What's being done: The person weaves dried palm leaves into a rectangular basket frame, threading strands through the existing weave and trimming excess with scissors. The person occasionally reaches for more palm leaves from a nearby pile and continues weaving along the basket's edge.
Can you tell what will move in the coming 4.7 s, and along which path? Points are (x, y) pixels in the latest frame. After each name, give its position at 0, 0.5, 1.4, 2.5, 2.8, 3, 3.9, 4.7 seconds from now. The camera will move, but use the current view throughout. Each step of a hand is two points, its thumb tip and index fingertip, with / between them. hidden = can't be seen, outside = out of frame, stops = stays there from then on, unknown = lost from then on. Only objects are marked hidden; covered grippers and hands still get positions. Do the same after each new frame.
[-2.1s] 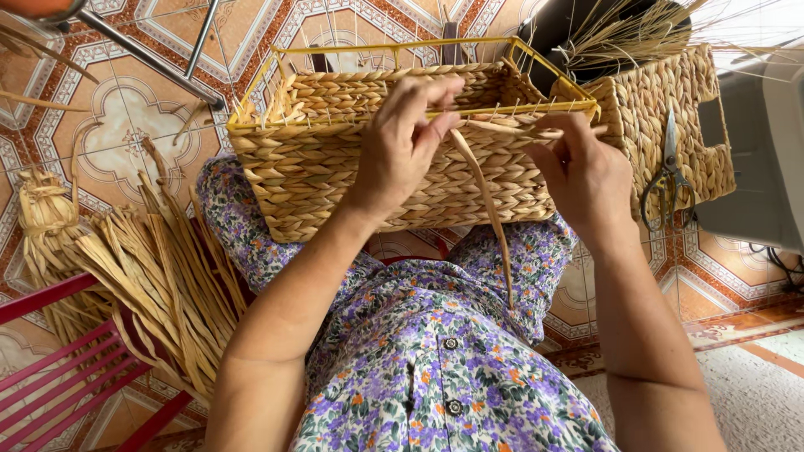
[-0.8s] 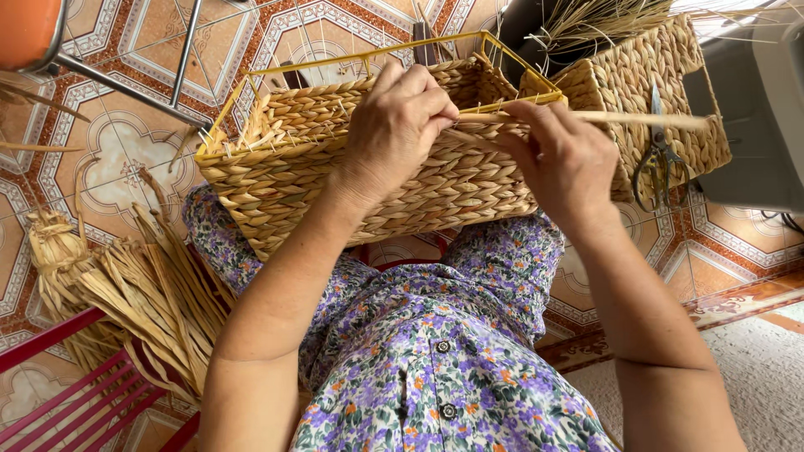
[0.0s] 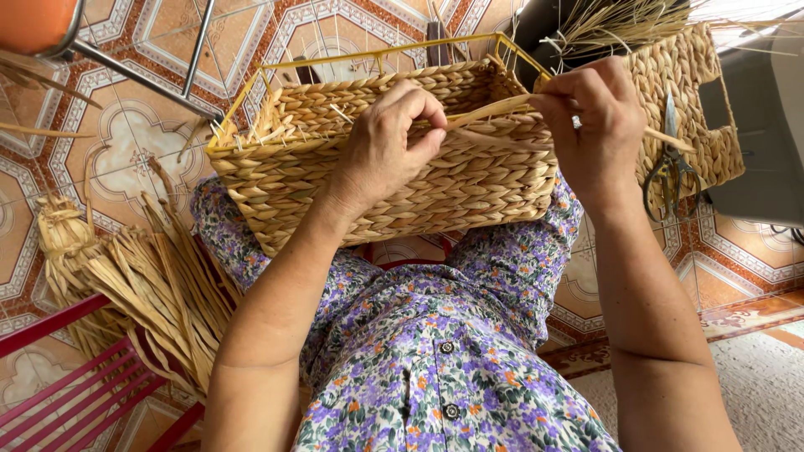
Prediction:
long dried palm strand: (534, 100) (532, 92) (513, 97) (521, 126) (520, 129) (536, 130) (534, 124) (537, 183)
short dried palm strand: (500, 142) (501, 135) (505, 139) (504, 148) (504, 148) (504, 148) (498, 142) (514, 128)
left hand: (439, 133)/(431, 127) (451, 133)/(448, 117) (444, 144)/(459, 120) (449, 125)/(435, 109) (442, 135)/(425, 119) (441, 119)/(430, 106) (481, 125)/(476, 121) (474, 124)/(463, 120)
right hand: (540, 92)/(553, 96) (540, 84)/(553, 90) (534, 86)/(533, 81) (533, 128)/(553, 125) (533, 129)/(551, 126) (547, 134)/(565, 126) (487, 140)/(493, 133) (539, 136)/(559, 138)

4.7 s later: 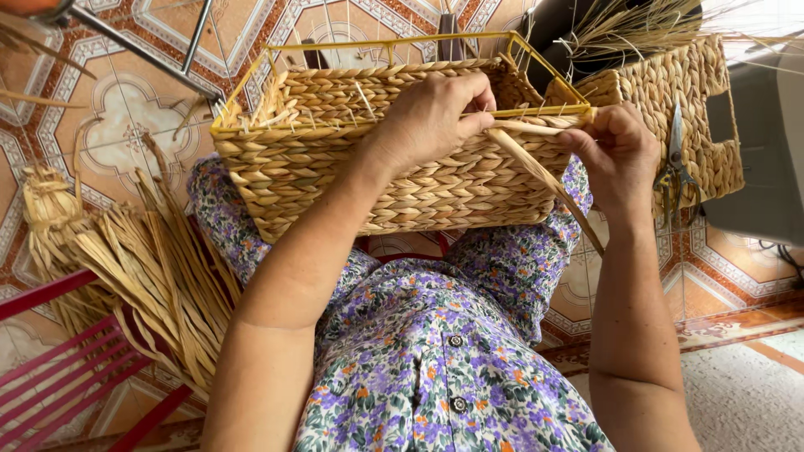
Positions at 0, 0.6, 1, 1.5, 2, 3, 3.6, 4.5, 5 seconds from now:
woven basket with yellow wire frame: (396, 144) (408, 148) (413, 157) (415, 156) (418, 160) (410, 146) (410, 146) (408, 133) (409, 136)
long dried palm strand: (553, 185) (540, 189) (548, 198) (548, 198) (548, 198) (548, 198) (548, 198) (544, 200) (535, 195)
short dried palm strand: (534, 127) (530, 138) (518, 141) (557, 157) (556, 162) (566, 149) (566, 149) hidden hidden
long pale palm strand: hidden hidden hidden hidden (194, 274) (55, 206) (701, 197) (586, 149) (571, 140)
left hand: (494, 119)/(484, 114) (466, 144)/(458, 140) (479, 139)/(461, 124) (187, 231)/(188, 225) (213, 258)/(212, 258) (92, 234)/(105, 229) (495, 185)/(503, 163) (503, 147)/(507, 143) (517, 132)/(511, 126)
right hand: (558, 137)/(577, 141) (573, 142)/(587, 156) (565, 143)/(576, 158) (598, 161)/(597, 175) (595, 161)/(593, 171) (618, 174)/(613, 170) (706, 226)/(708, 218) (536, 144)/(545, 126) (543, 152)/(561, 149)

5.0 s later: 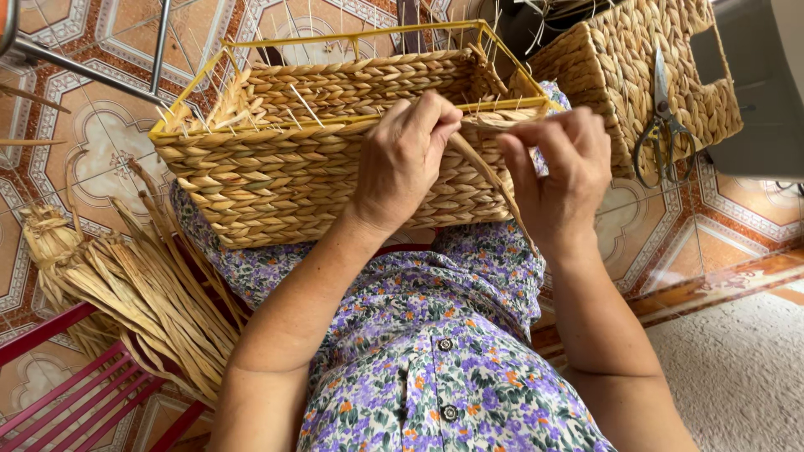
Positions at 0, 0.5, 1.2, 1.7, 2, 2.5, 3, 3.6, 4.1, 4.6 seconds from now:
long dried palm strand: (496, 182) (510, 133) (518, 166) (496, 145) (494, 139) hidden hidden hidden hidden hidden
long pale palm strand: (515, 123) (632, 53) (586, 116) (578, 128) (581, 130) (567, 130) (555, 94) (536, 197) (541, 184) (548, 115)
left hand: (459, 123)/(449, 119) (467, 110)/(464, 110) (484, 124)/(483, 114) (487, 114)/(484, 107) (483, 114)/(481, 107) (496, 126)/(499, 114) (492, 114)/(485, 108) (499, 115)/(498, 113) (499, 111)/(499, 79) (517, 121)/(511, 115)
right hand: (490, 140)/(507, 134) (522, 137)/(524, 130) (532, 130)/(545, 117) (498, 153)/(518, 136) (505, 147)/(518, 137) (523, 128)/(519, 121) (509, 118)/(514, 109) (526, 139)/(546, 116) (552, 136)/(575, 124) (560, 111)/(569, 110)

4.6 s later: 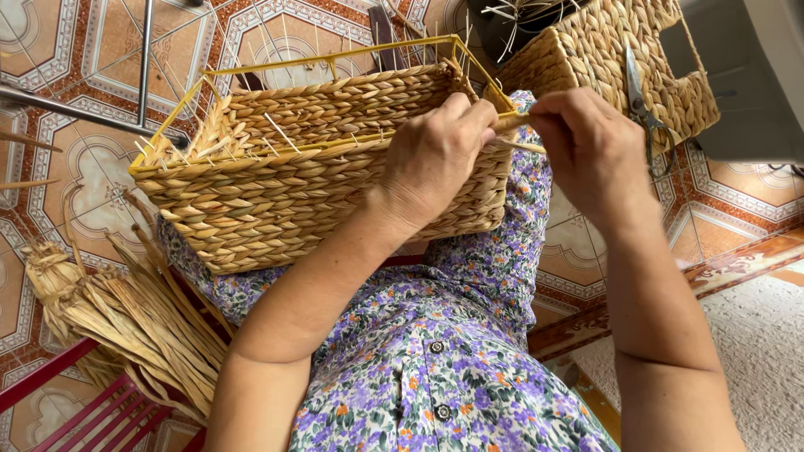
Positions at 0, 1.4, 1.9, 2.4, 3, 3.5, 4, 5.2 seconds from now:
long pale palm strand: (521, 121) (575, 96) (515, 174) (518, 175) (520, 170) (514, 158) (539, 158) (551, 69)
left hand: (492, 129)/(485, 124) (487, 115)/(484, 109) (477, 120)/(488, 110) (463, 130)/(461, 120) (464, 129)/(462, 122) (464, 126)/(464, 121) (467, 128)/(463, 129) (483, 124)/(471, 124)
right hand: (532, 116)/(541, 114) (494, 137)/(497, 135) (533, 123)/(545, 118) (555, 112)/(564, 113) (567, 90)/(572, 88) (522, 210)/(524, 200) (562, 137)/(570, 139) (489, 128)/(503, 118)

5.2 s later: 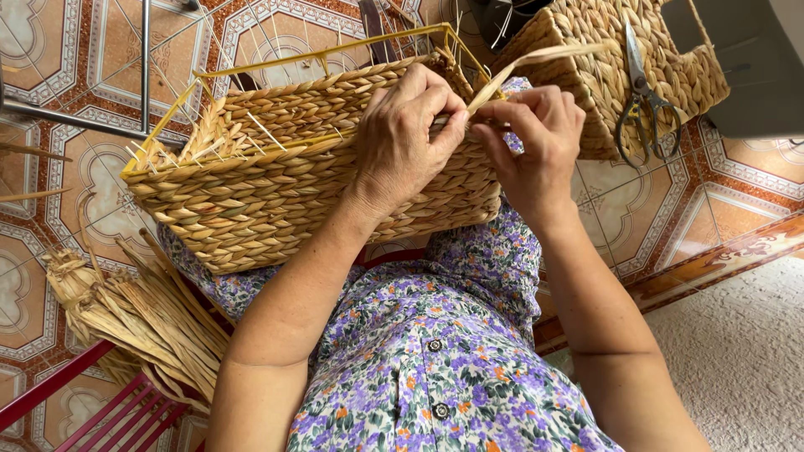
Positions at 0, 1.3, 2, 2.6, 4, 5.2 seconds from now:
long pale palm strand: (534, 56) (549, 117) (642, 67) (560, 129) (548, 152) (531, 157)
left hand: (467, 118)/(455, 119) (482, 114)/(475, 107) (497, 117)/(493, 108) (495, 140)/(492, 130) (499, 135)/(502, 110) (494, 130)/(498, 108)
right hand: (474, 121)/(488, 110) (500, 137)/(505, 124) (745, 2)/outside (514, 113)/(521, 107) (526, 105)/(519, 98) (526, 104)/(520, 94)

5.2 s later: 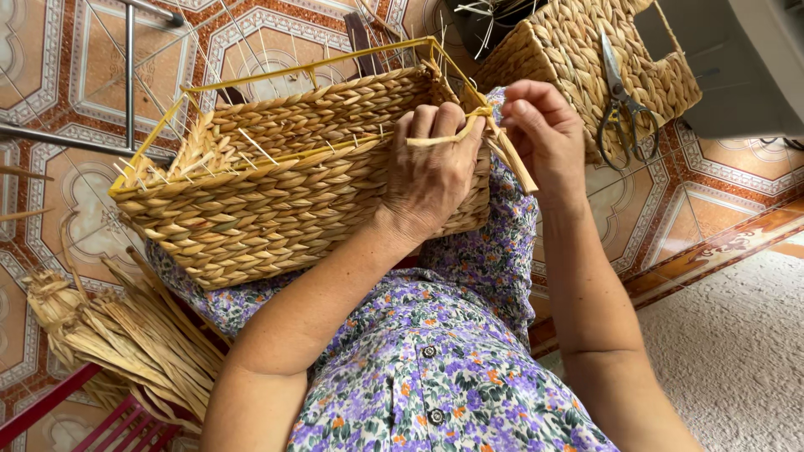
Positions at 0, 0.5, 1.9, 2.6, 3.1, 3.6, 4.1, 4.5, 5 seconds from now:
woven basket with yellow wire frame: (301, 167) (303, 163) (300, 164) (298, 167) (296, 166) (300, 170) (287, 174) (276, 173) (299, 171)
metal scissors: (618, 98) (618, 98) (618, 98) (618, 98) (618, 98) (618, 98) (618, 98) (598, 90) (620, 118)
long pale palm strand: (515, 159) (514, 159) (521, 82) (583, 84) (567, 70) (567, 110) stops
left hand: (478, 134)/(481, 113) (468, 135)/(480, 107) (462, 138)/(456, 133) (454, 144)/(458, 121) (446, 129)/(461, 102) (444, 143)/(435, 136) (373, 161)/(365, 155) (405, 117)/(403, 87) (428, 105)/(430, 91)
right hand: (508, 109)/(502, 99) (495, 101)/(494, 91) (557, 49)/(557, 51) (678, 38)/(660, 37) (539, 94)/(519, 90) (534, 96)/(522, 97) (558, 121)/(549, 117) (581, 97)/(609, 73) (612, 120)/(642, 99)

